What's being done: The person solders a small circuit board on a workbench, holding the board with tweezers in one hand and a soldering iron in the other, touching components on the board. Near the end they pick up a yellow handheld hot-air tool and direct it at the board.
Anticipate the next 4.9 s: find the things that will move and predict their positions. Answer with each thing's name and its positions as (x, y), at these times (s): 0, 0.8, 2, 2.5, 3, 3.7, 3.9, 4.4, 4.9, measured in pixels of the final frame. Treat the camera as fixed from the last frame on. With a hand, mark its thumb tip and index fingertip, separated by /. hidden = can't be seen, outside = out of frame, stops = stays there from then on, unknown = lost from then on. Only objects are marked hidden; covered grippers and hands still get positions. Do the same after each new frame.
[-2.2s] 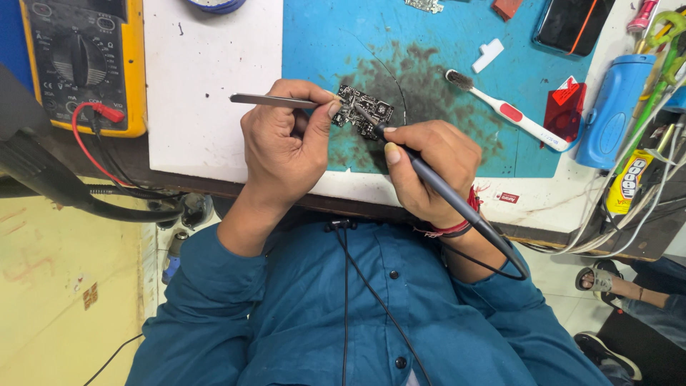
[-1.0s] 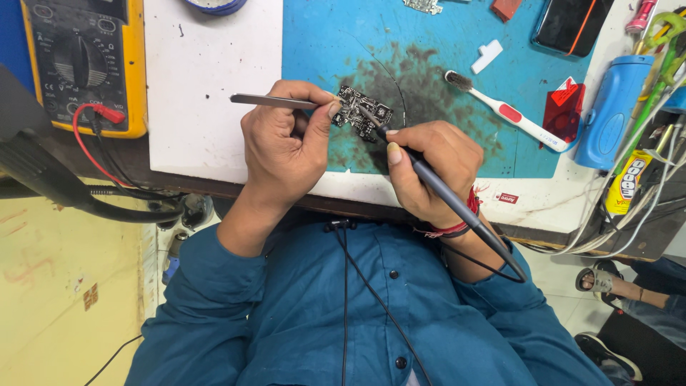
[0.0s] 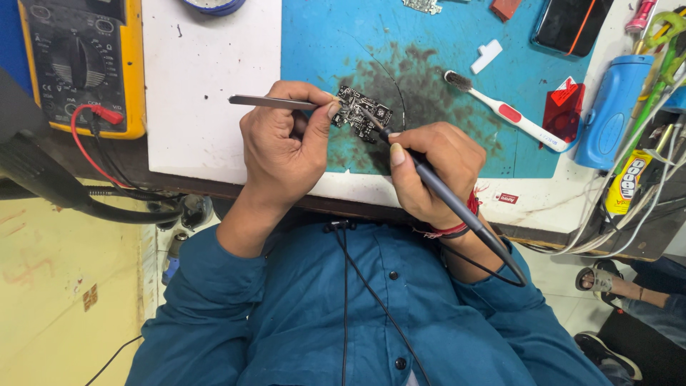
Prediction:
gray soldering iron: (424, 172) (425, 174) (420, 178) (404, 155) (415, 160) (421, 172) (423, 171) (417, 175) (416, 174)
right hand: (396, 146)/(398, 140) (399, 146)/(401, 144) (391, 152)/(393, 147) (377, 132)/(386, 110) (385, 136)/(412, 113) (388, 143)/(397, 134) (385, 147)/(397, 137) (379, 147)/(389, 140) (378, 146)/(389, 139)

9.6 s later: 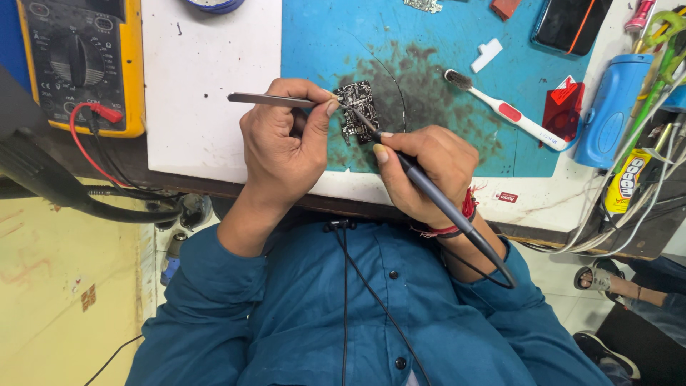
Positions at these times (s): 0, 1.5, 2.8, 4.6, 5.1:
gray soldering iron: (416, 176) (402, 157) (416, 175) (408, 178) (410, 179)
right hand: (381, 146)/(390, 139) (366, 145)/(384, 100) (384, 149)/(383, 134) (375, 152)/(376, 138) (378, 152)/(377, 139)

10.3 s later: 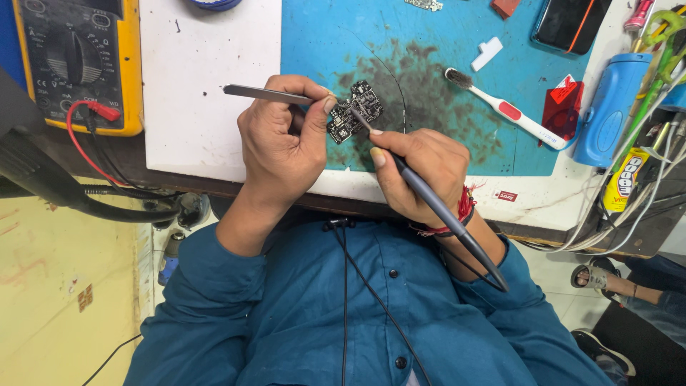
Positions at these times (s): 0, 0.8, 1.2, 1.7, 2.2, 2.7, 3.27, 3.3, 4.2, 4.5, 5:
metal tweezers: (284, 98) (284, 97) (284, 99) (289, 102) (298, 105) (307, 104) (298, 100) (299, 100) (294, 95) stops
gray soldering iron: (408, 175) (413, 175) (438, 165) (405, 159) (429, 154) (426, 181) (423, 181) stops
small black circuit board: (353, 112) (354, 111) (354, 112) (354, 110) (349, 103) stops
left hand: (330, 95)/(322, 96) (330, 96)/(322, 96) (331, 96)/(322, 96) (334, 100)/(325, 98) (343, 107)/(334, 105) (348, 112)/(337, 108) (344, 106)/(333, 107) (344, 106)/(333, 107) (338, 101)/(330, 103) stops
right hand: (379, 147)/(378, 135) (383, 146)/(382, 136) (412, 128)/(416, 106) (384, 134)/(385, 111) (403, 129)/(419, 107) (394, 155)/(399, 151) (391, 155)/(397, 152) (390, 155)/(396, 152) (388, 154)/(393, 151) stops

